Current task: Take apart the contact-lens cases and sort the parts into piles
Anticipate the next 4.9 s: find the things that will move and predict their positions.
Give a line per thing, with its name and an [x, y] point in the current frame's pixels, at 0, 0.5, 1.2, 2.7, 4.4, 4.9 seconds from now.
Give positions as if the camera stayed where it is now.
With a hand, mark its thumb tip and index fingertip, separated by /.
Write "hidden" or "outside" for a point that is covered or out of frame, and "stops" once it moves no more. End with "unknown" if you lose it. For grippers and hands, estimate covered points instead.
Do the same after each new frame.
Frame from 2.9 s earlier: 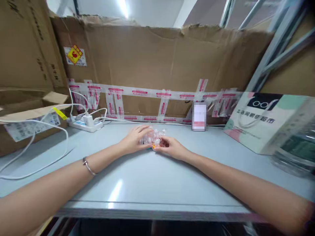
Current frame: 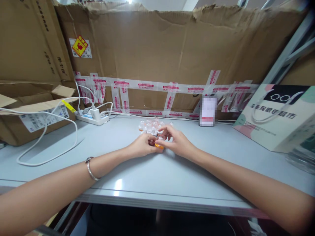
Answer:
clear dome cap: [161, 138] [161, 139] [185, 123] hidden [182, 121] [182, 121]
orange case ring: [159, 146] [159, 146] [160, 146] [162, 137] [159, 146] [159, 145]
white lens basket cover: hidden hidden [160, 140] [164, 129] [160, 139] [160, 139]
white lens holder stem: hidden hidden [160, 142] [163, 132] [160, 141] [160, 141]
left hand: [163, 151]/[159, 150] [162, 152]/[160, 149] [164, 153]/[161, 148] [167, 143]/[168, 139] unknown
right hand: [158, 143]/[157, 132] [160, 143]/[159, 130] [182, 120]/[188, 117] [163, 133]/[161, 135] [160, 143]/[157, 143] [159, 143]/[157, 143]

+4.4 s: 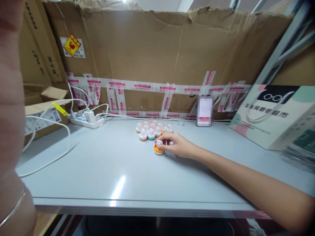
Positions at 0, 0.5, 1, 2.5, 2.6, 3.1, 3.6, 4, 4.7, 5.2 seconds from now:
white lens basket cover: [159, 142] [159, 142] [159, 142] [160, 129] [163, 128] [168, 123] [163, 131] [163, 133] [162, 134] [185, 131]
white lens holder stem: [159, 144] [159, 144] [159, 143] [159, 130] [161, 129] [165, 124] [161, 131] [161, 132] [159, 131] [149, 128]
right hand: [159, 147]/[156, 146] [158, 146]/[156, 146] [158, 146]/[156, 146] [159, 133]/[157, 128] [160, 133]/[159, 128] [170, 126]/[164, 120] [165, 130]/[160, 126] [163, 130]/[159, 129] [160, 134]/[160, 136] [183, 130]/[185, 129]

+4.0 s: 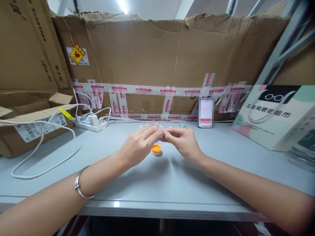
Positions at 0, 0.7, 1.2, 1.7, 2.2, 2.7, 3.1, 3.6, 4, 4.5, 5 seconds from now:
white lens basket cover: [162, 135] [161, 136] [185, 133] [183, 138] stops
white lens basket cover: hidden hidden [151, 130] [152, 129] [158, 131] [157, 130] [162, 134] [161, 136] [160, 137] [182, 131] [182, 136]
white lens holder stem: [160, 134] [159, 134] [150, 131] [152, 130] [156, 131] [157, 131] [161, 134] stops
left hand: [156, 138]/[162, 135] [158, 137]/[161, 131] [154, 129]/[155, 127] [155, 129]/[155, 127] [156, 131]/[159, 130] [156, 133]/[160, 130] [159, 137]/[164, 133] [156, 138]/[161, 135] [158, 139]/[161, 135] [158, 137]/[161, 132] [158, 138]/[161, 131]
right hand: [162, 133]/[159, 131] [160, 137]/[161, 138] [183, 132]/[185, 131] [178, 127]/[181, 129] [161, 132]/[156, 131] [161, 130]/[158, 128] [163, 133]/[158, 129] [161, 134]/[158, 133] [161, 133]/[159, 134] [180, 132]/[180, 132] [182, 131]/[182, 133]

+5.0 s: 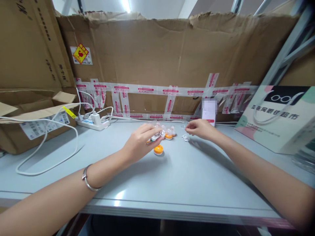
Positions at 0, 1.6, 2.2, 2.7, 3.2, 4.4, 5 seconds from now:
orange case ring: [158, 149] [158, 149] [162, 151] [166, 142] [182, 120] [169, 126] [169, 126]
white lens holder stem: [161, 134] [204, 137] stops
left hand: [162, 137]/[165, 131] [159, 157]/[157, 146] [163, 158]/[161, 152] [160, 158]/[161, 153] [159, 159]/[161, 153] [160, 155]/[161, 153] [157, 153]/[158, 157]
right hand: [185, 132]/[185, 133] [197, 128]/[203, 130] [161, 158]/[163, 151] [167, 147]/[165, 142] [181, 121]/[182, 119] [163, 157]/[164, 153] [161, 159]/[163, 159]

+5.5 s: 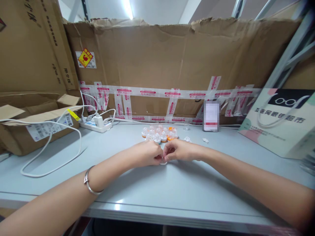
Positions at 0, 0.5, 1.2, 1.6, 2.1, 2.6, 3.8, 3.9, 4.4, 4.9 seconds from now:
tiny white gear: hidden hidden [137, 133] [131, 141] stops
tiny white gear: hidden hidden hidden [165, 157] [166, 142] [142, 128] [128, 142] stops
left hand: [160, 160]/[160, 164] [158, 155]/[158, 155] [137, 135]/[136, 138] [166, 168]/[163, 160] [167, 151]/[165, 145] [142, 132]/[140, 134] [161, 156]/[159, 155] stops
right hand: [166, 162]/[165, 160] [167, 164]/[167, 162] [167, 164]/[168, 161] [168, 164]/[168, 161] [168, 144]/[167, 145] [166, 140]/[165, 140] [162, 165]/[161, 156] stops

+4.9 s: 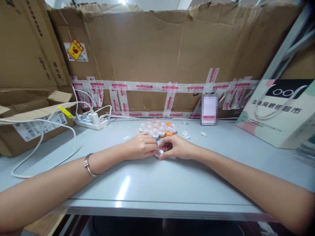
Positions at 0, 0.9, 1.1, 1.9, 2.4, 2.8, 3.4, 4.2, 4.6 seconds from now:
white round case base: [159, 153] [157, 153] [158, 152] [138, 120] [130, 129] stops
small white disc: hidden hidden hidden [157, 153] [156, 154] [156, 154] [126, 116] hidden hidden
left hand: [159, 152]/[156, 152] [111, 135]/[111, 137] [112, 135]/[111, 137] [135, 124]/[135, 126] [128, 128]/[127, 132] [149, 141]/[149, 141] [129, 118]/[128, 121] [148, 136]/[148, 112] [156, 137]/[158, 116]
right hand: [160, 160]/[158, 152] [159, 161]/[158, 151] [159, 159]/[158, 150] [156, 147]/[155, 138] [160, 156]/[158, 154] [159, 156]/[158, 154] [162, 139]/[161, 138] [163, 135]/[162, 117] [159, 136]/[156, 118]

